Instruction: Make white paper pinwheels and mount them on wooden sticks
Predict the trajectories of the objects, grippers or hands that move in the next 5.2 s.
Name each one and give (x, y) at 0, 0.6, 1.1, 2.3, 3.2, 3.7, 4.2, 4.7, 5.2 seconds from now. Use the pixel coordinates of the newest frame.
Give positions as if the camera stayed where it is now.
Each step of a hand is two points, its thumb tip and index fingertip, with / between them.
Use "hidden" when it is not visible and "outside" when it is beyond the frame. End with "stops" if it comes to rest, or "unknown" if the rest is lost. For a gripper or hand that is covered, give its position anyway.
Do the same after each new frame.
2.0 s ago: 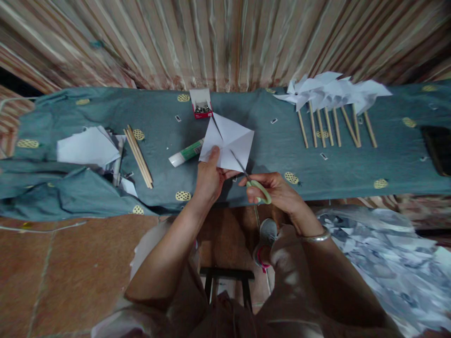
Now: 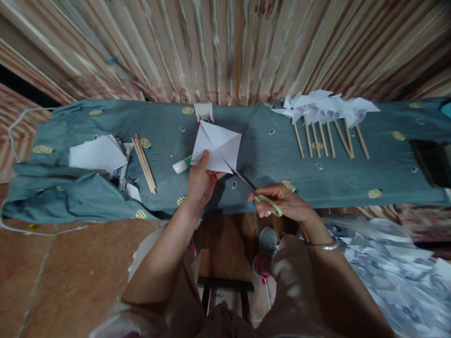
white paper square with diagonal cuts: (216, 148) (240, 167) (241, 159) (225, 154) (216, 150) (219, 152) stops
green-handled scissors: (254, 192) (281, 160) (274, 160) (261, 164) (249, 189) stops
left hand: (211, 149)/(213, 149) (236, 164)/(235, 165) (229, 155)/(239, 155) (223, 158)/(229, 154) (214, 154)/(224, 151) (218, 156)/(228, 154) stops
right hand: (253, 209)/(249, 203) (267, 171)/(267, 165) (258, 169)/(262, 165) (242, 169)/(249, 166) (247, 201)/(243, 201) (247, 200)/(242, 200) (247, 199)/(242, 199) (247, 200)/(243, 200) (245, 206)/(240, 197)

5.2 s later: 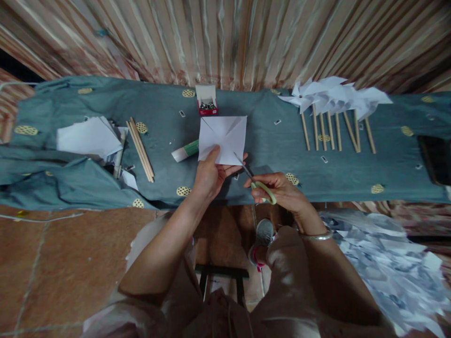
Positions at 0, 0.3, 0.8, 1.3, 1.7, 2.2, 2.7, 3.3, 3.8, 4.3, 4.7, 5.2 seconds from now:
white paper square with diagonal cuts: (223, 141) (225, 141) (225, 142) (228, 145) (230, 145) (231, 146) (232, 147) (232, 148) (232, 148) (231, 148) (232, 149) (229, 146)
green-handled scissors: (252, 178) (252, 179) (253, 179) (253, 178) (252, 178) (252, 178) (252, 178) (253, 178) (253, 178) (253, 178) (253, 178) (265, 186)
left hand: (221, 141)/(229, 142) (225, 144)/(232, 142) (224, 147)/(232, 143) (226, 148)/(231, 142) (229, 150)/(235, 144) (229, 152)/(234, 144) (230, 150)/(234, 144) (230, 153)/(234, 142) (230, 152)/(234, 143) (229, 152)/(233, 143) (232, 151)/(234, 144) (228, 151)/(232, 144)
right hand: (249, 197)/(242, 188) (249, 195)/(243, 189) (248, 196)/(242, 188) (248, 194)/(242, 186) (248, 195)/(243, 187) (249, 195)/(245, 189) (248, 193)/(245, 188) (248, 192)/(247, 189) (248, 192)/(246, 190) (248, 192)/(246, 189) (247, 194)/(244, 188) (263, 208)/(258, 198)

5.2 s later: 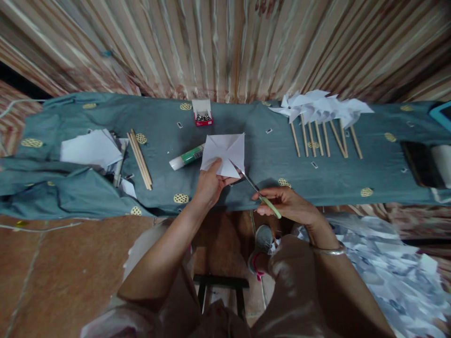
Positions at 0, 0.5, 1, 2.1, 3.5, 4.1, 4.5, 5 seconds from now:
white paper square with diagonal cuts: (223, 155) (234, 159) (241, 164) (239, 167) stops
green-handled scissors: (258, 192) (282, 172) (273, 155) stops
green and white glue stick: (190, 156) (190, 156) (190, 156) (190, 156) (190, 156) (190, 156) (191, 157) (238, 161)
white glue stick cap: (175, 163) (175, 163) (175, 163) (175, 163) (175, 163) (175, 163) (193, 167) (220, 173)
left hand: (222, 159)/(226, 152) (233, 161)/(235, 153) (241, 166)/(250, 165) (236, 180)/(241, 174) (234, 183)/(240, 173) (220, 170)/(222, 154) (189, 161)/(187, 154) (236, 166)/(236, 170)
right hand: (256, 213)/(252, 204) (269, 181)/(278, 173) (276, 165)/(279, 155) (245, 162)/(245, 149) (249, 178)/(238, 173) (263, 178)/(249, 176) (258, 171)/(247, 165) (237, 163)/(233, 160)

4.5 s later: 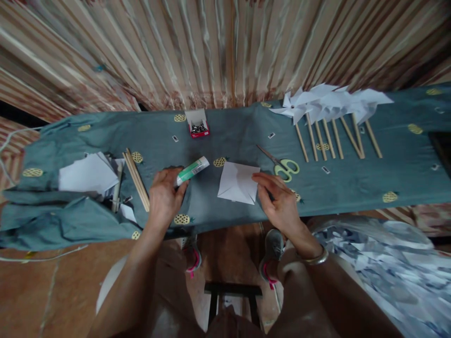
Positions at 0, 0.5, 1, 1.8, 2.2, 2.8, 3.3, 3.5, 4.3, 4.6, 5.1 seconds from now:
green and white glue stick: (190, 172) (238, 177) (246, 175) (266, 170) (272, 173) (268, 175) (271, 174) (273, 172) (269, 164) (262, 164) (257, 166)
white glue stick cap: (192, 186) (220, 193) (231, 197) (208, 178) (208, 180) (208, 183) (202, 185) stops
left hand: (187, 179)/(185, 171) (237, 188)/(238, 188) (239, 185)/(242, 198) (214, 178)/(217, 164) (212, 181)/(218, 167) (214, 186)/(214, 167) (227, 191)/(235, 177) (233, 194)/(240, 181) (250, 210)/(247, 186) stops
right hand: (262, 186)/(249, 180) (238, 183)/(234, 177) (237, 183)/(232, 181) (261, 175)/(257, 178) (266, 176)/(262, 178) (261, 177)/(260, 180) (265, 175)/(266, 178) (267, 170)/(268, 176) (260, 166)/(260, 172) (247, 174)/(256, 174) (243, 177)/(252, 176)

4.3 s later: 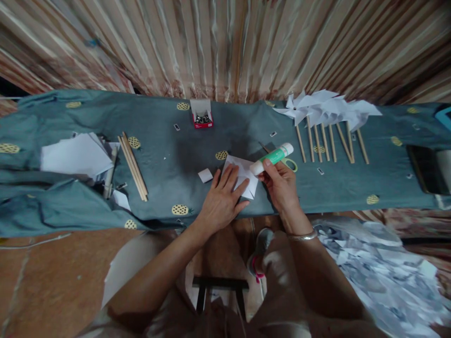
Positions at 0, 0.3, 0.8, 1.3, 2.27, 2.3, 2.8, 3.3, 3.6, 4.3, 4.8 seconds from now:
green and white glue stick: (273, 159) (266, 159) (259, 160) (254, 159) (255, 156) (255, 155) (257, 158) (256, 158) (255, 158) (252, 159) (250, 160)
right hand: (264, 160)/(262, 167) (250, 168)/(258, 169) (245, 171)/(254, 170) (241, 170)/(250, 170) (242, 167)/(248, 163) (242, 167)/(248, 163) (242, 167)/(251, 168) (240, 168)/(251, 169) (240, 169)/(250, 169) (238, 171)/(248, 167) (238, 172)/(246, 166)

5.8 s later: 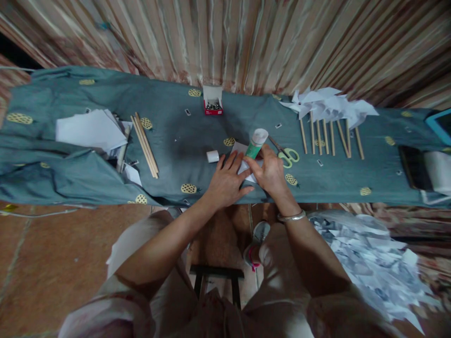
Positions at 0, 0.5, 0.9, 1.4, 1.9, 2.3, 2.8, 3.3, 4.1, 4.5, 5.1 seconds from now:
green and white glue stick: (255, 146) (255, 144) (254, 145) (255, 147) (256, 149) (259, 152) (272, 148) (260, 144) (262, 144) (265, 145) (265, 147)
right hand: (244, 156)/(251, 153) (242, 157)/(250, 153) (242, 158)/(249, 153) (244, 160)/(250, 152) (245, 162)/(251, 157) (247, 163)/(253, 157) (258, 154)/(261, 156) (246, 156)/(252, 155) (247, 156)/(253, 152) (249, 157)/(256, 156) (250, 158)/(256, 158)

